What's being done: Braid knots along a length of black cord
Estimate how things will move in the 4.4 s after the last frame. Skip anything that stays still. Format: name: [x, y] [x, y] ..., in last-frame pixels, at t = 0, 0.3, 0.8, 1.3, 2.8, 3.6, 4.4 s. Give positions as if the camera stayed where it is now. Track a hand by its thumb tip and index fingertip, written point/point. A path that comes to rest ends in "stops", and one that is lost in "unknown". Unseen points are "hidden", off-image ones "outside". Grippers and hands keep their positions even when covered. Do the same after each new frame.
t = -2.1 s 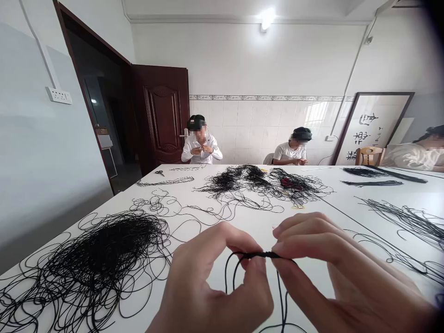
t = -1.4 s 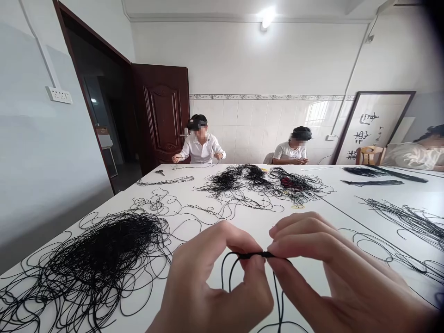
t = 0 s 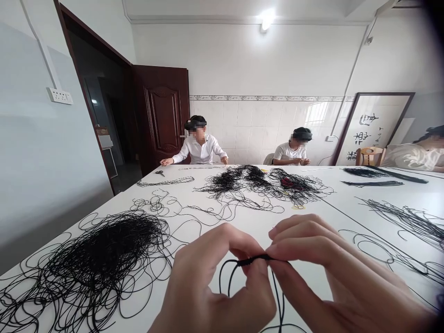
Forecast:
black cord with braided knots: [255, 259] [255, 261] [264, 248] [266, 249] stops
left hand: [244, 260]/[267, 267] [250, 261]/[265, 266] [248, 248]/[255, 277] [251, 248]/[260, 261] [247, 253]/[267, 254] [246, 250]/[264, 253] [247, 255]/[259, 273]
right hand: [276, 253]/[276, 267] [275, 255]/[278, 269] [278, 253]/[278, 252] [278, 250]/[281, 256] [282, 251]/[282, 256] [278, 248]/[281, 253] [276, 254]/[278, 259]

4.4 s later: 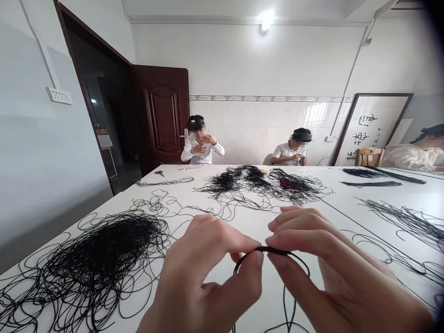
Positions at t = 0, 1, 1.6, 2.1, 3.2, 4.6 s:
black cord with braided knots: [267, 249] [270, 251] [273, 252] [267, 253] [258, 252] [253, 252]
left hand: [247, 253]/[259, 272] [249, 252]/[267, 258] [247, 255]/[269, 255] [247, 255]/[270, 262] [239, 252]/[256, 264] [237, 251]/[256, 267]
right hand: [276, 252]/[278, 257] [275, 250]/[279, 255] [280, 251]/[283, 259] [277, 251]/[279, 259] [268, 252]/[270, 259] [271, 255]/[270, 262]

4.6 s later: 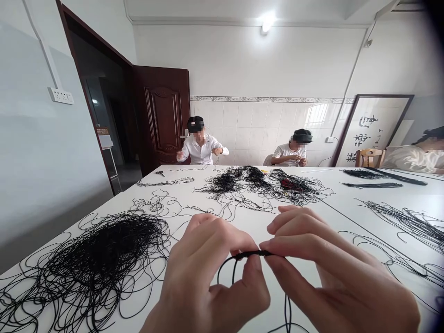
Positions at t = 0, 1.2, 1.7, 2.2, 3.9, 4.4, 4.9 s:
black cord with braided knots: [257, 253] [253, 227] [261, 195] hidden hidden hidden hidden
left hand: [241, 252]/[260, 267] [246, 228]/[248, 247] [256, 238]/[257, 269] outside unknown
right hand: [274, 256]/[274, 263] [265, 227]/[264, 231] [263, 182]/[262, 194] unknown

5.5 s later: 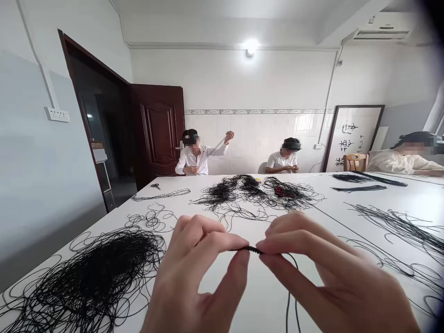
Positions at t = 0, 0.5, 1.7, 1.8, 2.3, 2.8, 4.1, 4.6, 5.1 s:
black cord with braided knots: [253, 250] [247, 245] [251, 240] [251, 240] [250, 243] [249, 240] [246, 246] [245, 248] [255, 233]
left hand: [232, 249]/[249, 253] [236, 244]/[244, 246] [238, 238]/[247, 244] [238, 239]/[247, 244] [233, 242]/[244, 248] [240, 238]/[249, 242] [233, 247]/[244, 248] [236, 245]/[246, 249] [248, 234]/[252, 248]
right hand: [266, 253]/[266, 257] [259, 247]/[256, 249] [264, 241]/[262, 244] [265, 242]/[264, 246] [259, 242]/[258, 243] [262, 242]/[261, 243] [259, 242]/[259, 249] [259, 243]/[261, 249] [266, 236]/[264, 237]

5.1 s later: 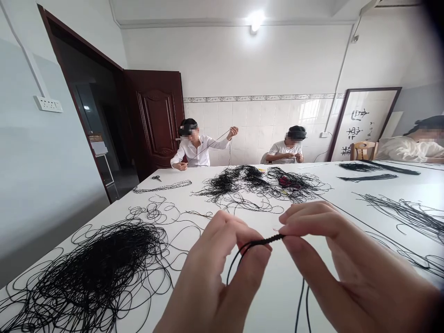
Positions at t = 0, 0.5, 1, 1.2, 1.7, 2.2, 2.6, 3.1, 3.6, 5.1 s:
black cord with braided knots: [272, 239] [263, 228] [261, 213] [260, 213] [259, 217] [255, 229] [256, 230] [257, 234] [266, 236] [269, 255]
left hand: [263, 242]/[269, 262] [267, 248]/[261, 208] [258, 214]/[268, 235] [260, 219]/[277, 225] [257, 221]/[261, 213] [242, 233]/[259, 238] [236, 236]/[251, 241] [238, 241]/[255, 244] [242, 241]/[261, 249] [246, 248]/[275, 257]
right hand: [286, 243]/[286, 246] [273, 226]/[266, 231] [269, 213]/[266, 213] [268, 214]/[263, 214] [271, 216]/[267, 220] [267, 228]/[264, 233] [269, 230]/[267, 235] [269, 231]/[271, 238] [281, 232]/[274, 230] [280, 251]/[281, 257]

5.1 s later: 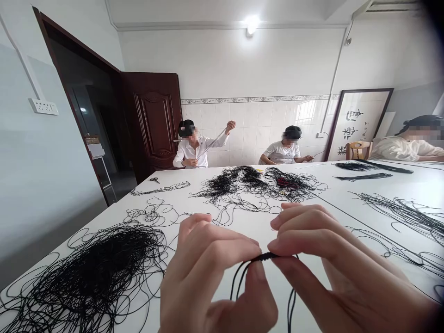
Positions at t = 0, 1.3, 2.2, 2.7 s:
black cord with braided knots: [264, 256] [257, 256] [267, 246] [253, 236]
left hand: [242, 250]/[269, 259] [239, 251]/[263, 265] [254, 243]/[263, 258] [257, 235]/[251, 270]
right hand: [276, 252]/[276, 259] [274, 246]/[276, 256] [283, 239]/[288, 253] [270, 243]/[259, 250]

